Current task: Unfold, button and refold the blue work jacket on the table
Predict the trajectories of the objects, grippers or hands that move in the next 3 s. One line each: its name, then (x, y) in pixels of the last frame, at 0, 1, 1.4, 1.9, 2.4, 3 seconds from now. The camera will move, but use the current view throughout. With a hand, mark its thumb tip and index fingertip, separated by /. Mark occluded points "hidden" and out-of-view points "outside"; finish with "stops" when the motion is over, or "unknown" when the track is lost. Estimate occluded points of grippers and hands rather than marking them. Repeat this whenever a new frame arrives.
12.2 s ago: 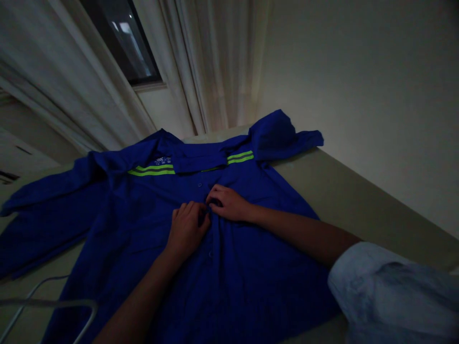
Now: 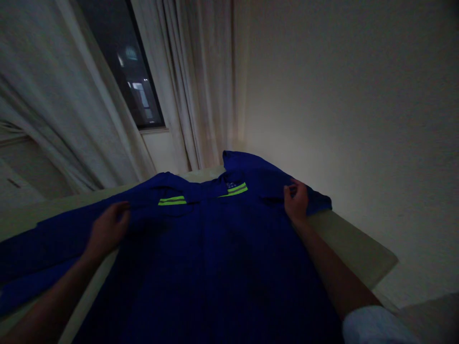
blue work jacket with neon stripes: (208, 263) (202, 254) (201, 245) (209, 237) (204, 269) (197, 313)
left hand: (146, 214)/(147, 208) (181, 229)/(180, 215) (182, 223)/(181, 218) (197, 199)/(196, 192) (194, 211)/(195, 202) outside/(208, 334)
right hand: (283, 187)/(288, 181) (198, 195)/(201, 191) (198, 189)/(206, 188) (208, 184)/(208, 189) (195, 286)/(195, 275) outside

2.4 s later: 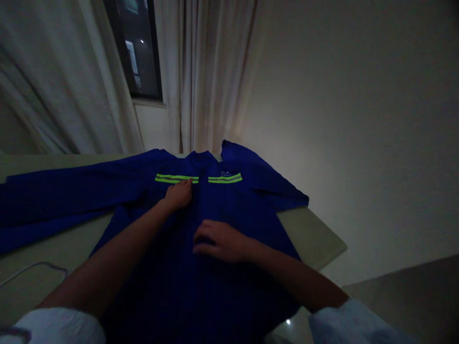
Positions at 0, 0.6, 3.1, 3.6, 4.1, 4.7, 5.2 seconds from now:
blue work jacket with neon stripes: (201, 239) (199, 268) (190, 230) (200, 216) (194, 219) (198, 219) (196, 229)
left hand: (191, 190)/(192, 182) (199, 334)/(200, 289) (200, 256)/(213, 229) (189, 182)/(190, 181) (197, 185)/(200, 180) (200, 187)/(205, 181) (199, 188)/(205, 181)
right hand: (195, 250)/(193, 242) outside/(215, 328) (244, 297)/(248, 297) (201, 184)/(202, 179) (202, 190)/(204, 183) (205, 184)/(205, 184) (214, 235)/(218, 236)

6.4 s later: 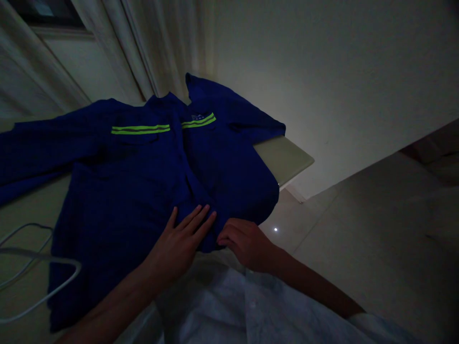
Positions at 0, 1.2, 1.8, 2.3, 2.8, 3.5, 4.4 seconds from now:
blue work jacket with neon stripes: (176, 182) (166, 180) (166, 178) (164, 176) (164, 178) (160, 181) (156, 180)
left hand: (184, 239)/(216, 217) (199, 242)/(207, 233) (196, 248)/(205, 238) (191, 250)/(202, 241) (191, 255)/(203, 246) (198, 263)/(212, 256) (192, 255)/(205, 248)
right hand: (218, 241)/(220, 244) (215, 245)/(214, 242) (212, 243)/(207, 240) (208, 247)/(207, 240) (206, 246)/(210, 246) (210, 241)/(212, 239) (201, 242)/(208, 235)

